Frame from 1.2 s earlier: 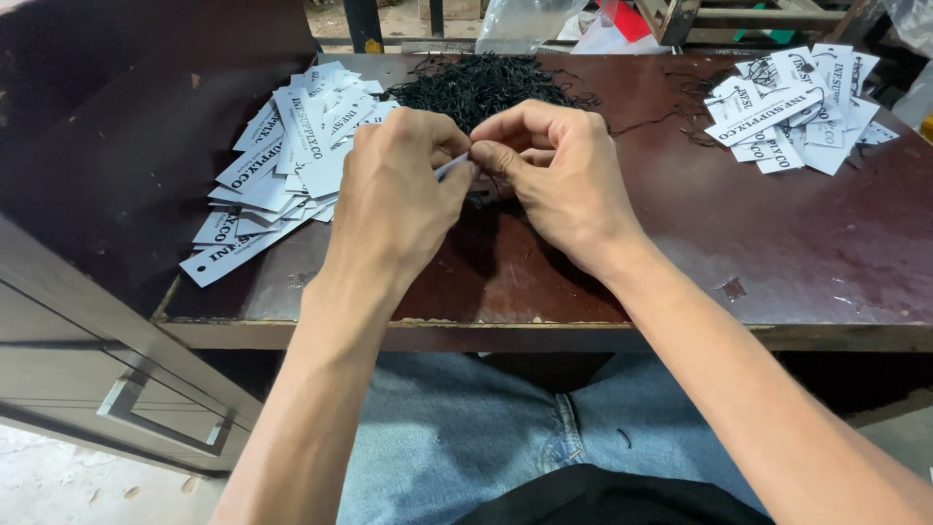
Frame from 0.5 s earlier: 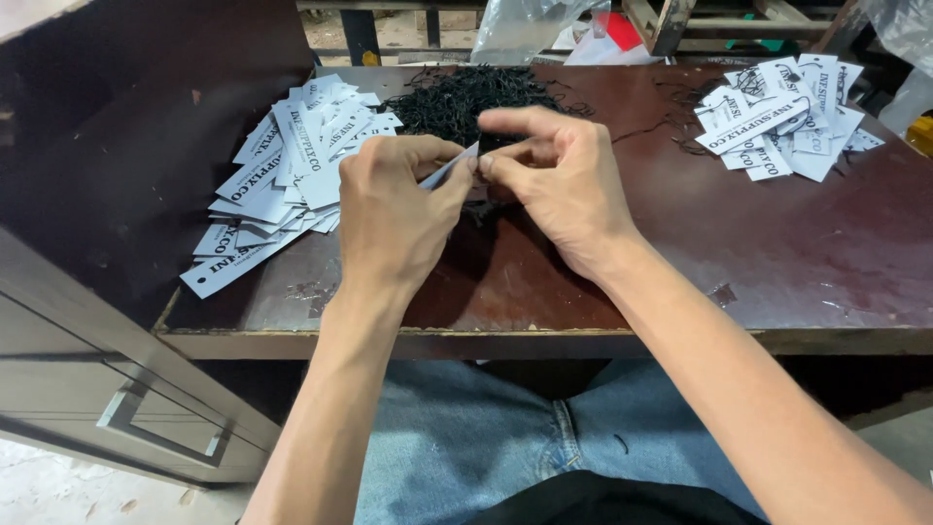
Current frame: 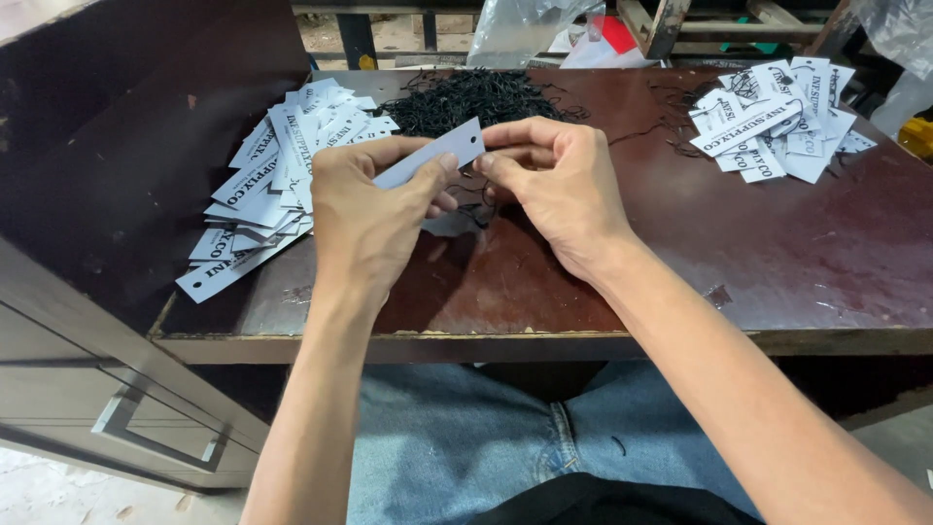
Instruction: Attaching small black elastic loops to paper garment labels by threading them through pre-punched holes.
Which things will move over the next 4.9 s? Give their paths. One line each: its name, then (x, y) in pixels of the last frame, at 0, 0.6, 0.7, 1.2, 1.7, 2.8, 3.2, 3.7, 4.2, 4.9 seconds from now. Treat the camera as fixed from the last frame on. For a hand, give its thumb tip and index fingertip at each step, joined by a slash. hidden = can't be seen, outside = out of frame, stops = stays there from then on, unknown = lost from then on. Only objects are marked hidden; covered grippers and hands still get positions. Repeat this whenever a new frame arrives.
white paper garment label: (429, 156) (443, 137) (442, 137) (442, 157) (435, 160) (458, 158) (462, 172) (449, 203) (439, 232) (432, 226)
black elastic loop: hidden hidden hidden hidden hidden (480, 187) (487, 183) (462, 165) (460, 169) (455, 166)
left hand: (449, 159)/(455, 143) (415, 129)/(410, 135) (409, 127)/(393, 133) (416, 127)/(412, 136) (457, 157)/(466, 137) (454, 145)/(473, 127) (465, 142)/(480, 135) (455, 153)/(469, 181) (453, 151)/(467, 175) (449, 177)/(447, 144)
right hand: (479, 162)/(473, 134) (487, 151)/(486, 144) (487, 155)/(484, 145) (484, 155)/(476, 145) (462, 150)/(454, 132) (451, 150)/(454, 147) (461, 146)/(458, 143) (450, 161)/(454, 153) (450, 172)/(448, 161) (455, 167)/(449, 151)

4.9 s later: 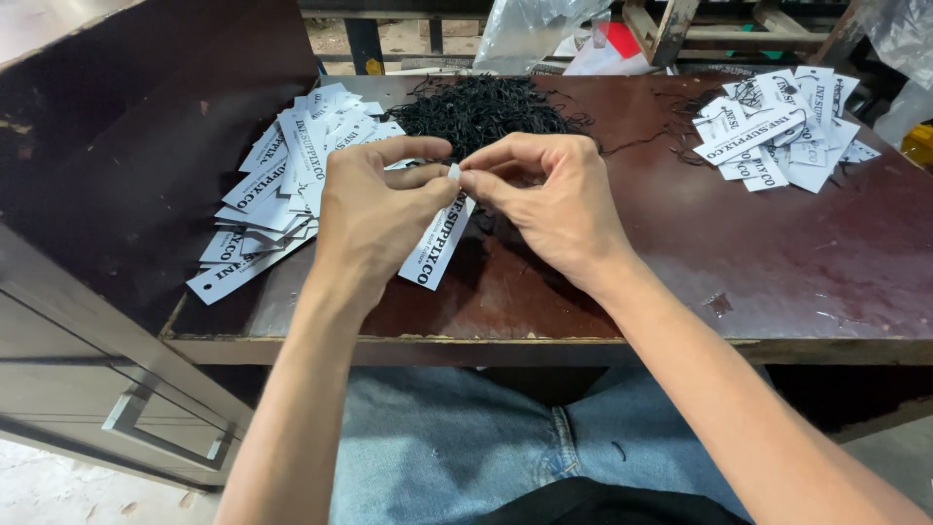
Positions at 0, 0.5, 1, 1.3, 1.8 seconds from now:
white paper garment label: (437, 233) (436, 206) (360, 181) (322, 143) (437, 156)
black elastic loop: (461, 175) (450, 162) (415, 140) (365, 134) (438, 148)
left hand: (455, 186)/(454, 153) (422, 169)/(411, 152) (324, 145)/(310, 132) (283, 114)/(261, 113) (414, 111)/(404, 119)
right hand: (461, 176)/(455, 160) (476, 156)/(476, 144) (513, 145)/(509, 145) (504, 165)/(496, 172) (450, 194)/(455, 199)

